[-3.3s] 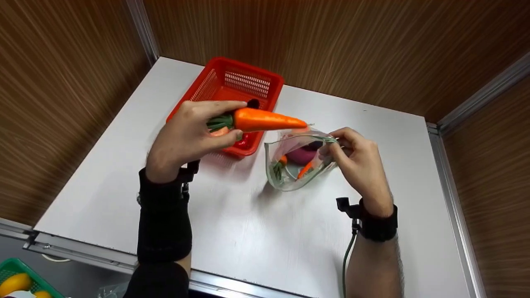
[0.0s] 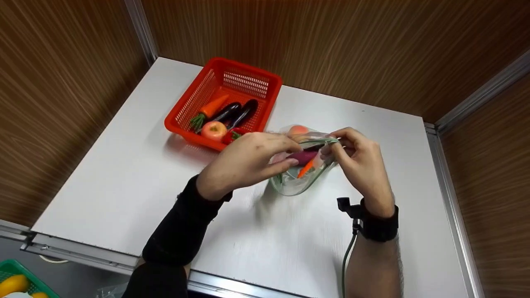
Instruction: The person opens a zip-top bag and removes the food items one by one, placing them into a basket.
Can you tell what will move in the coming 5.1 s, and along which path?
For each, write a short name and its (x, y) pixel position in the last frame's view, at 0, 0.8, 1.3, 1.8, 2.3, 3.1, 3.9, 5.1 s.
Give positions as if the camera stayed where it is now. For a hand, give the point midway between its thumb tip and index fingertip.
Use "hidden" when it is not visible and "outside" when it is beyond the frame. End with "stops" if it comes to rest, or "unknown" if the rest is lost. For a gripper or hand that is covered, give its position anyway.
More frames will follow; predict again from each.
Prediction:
orange carrot with green leaves: (306, 168) (306, 168) (306, 168) (306, 168) (303, 174) (311, 153) (304, 155) (290, 141)
left hand: (303, 158) (308, 167) (298, 164) (304, 167) (304, 160) (305, 149) (306, 146) (279, 136)
right hand: (333, 140) (333, 140) (331, 141) (327, 144) (321, 150) (329, 142) stops

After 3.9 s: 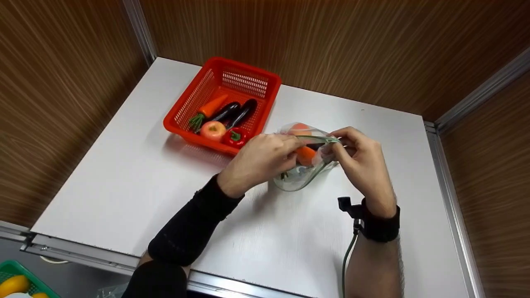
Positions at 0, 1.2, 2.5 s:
orange carrot with green leaves: (303, 155) (289, 140) (281, 137)
left hand: (305, 145) (278, 136) (265, 131)

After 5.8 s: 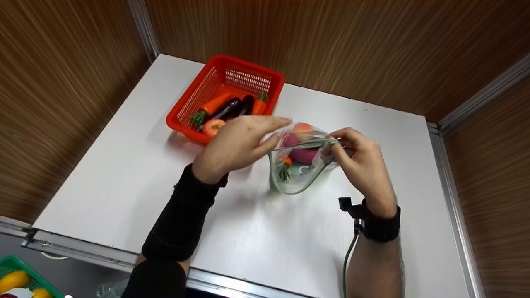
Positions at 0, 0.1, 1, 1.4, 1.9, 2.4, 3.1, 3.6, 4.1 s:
left hand: (290, 127) (298, 136) (307, 167) (303, 167) (299, 162) (299, 158) stops

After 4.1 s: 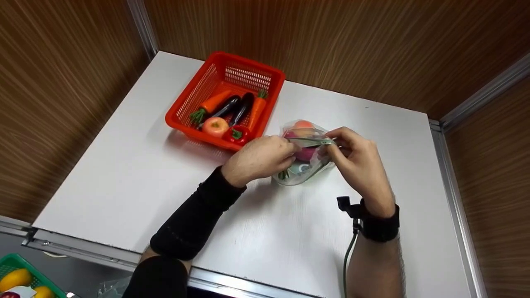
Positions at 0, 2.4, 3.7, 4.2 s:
right hand: (328, 140) (322, 145) (344, 135) (342, 136)

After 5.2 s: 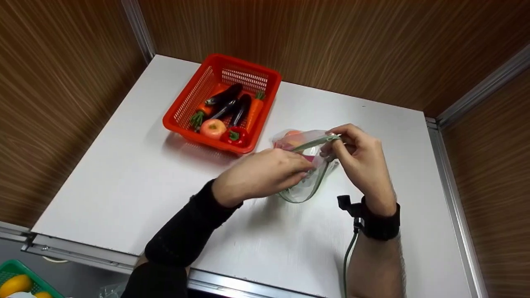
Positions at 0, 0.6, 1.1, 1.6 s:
long purple sweet potato: (304, 157) (304, 157) (291, 156) hidden

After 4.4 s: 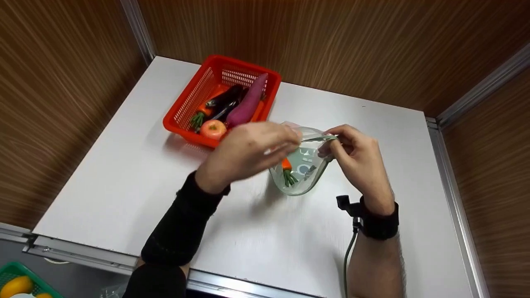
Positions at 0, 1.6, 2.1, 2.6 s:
orange carrot with green leaves: (286, 163) (275, 140) (291, 158) (286, 145)

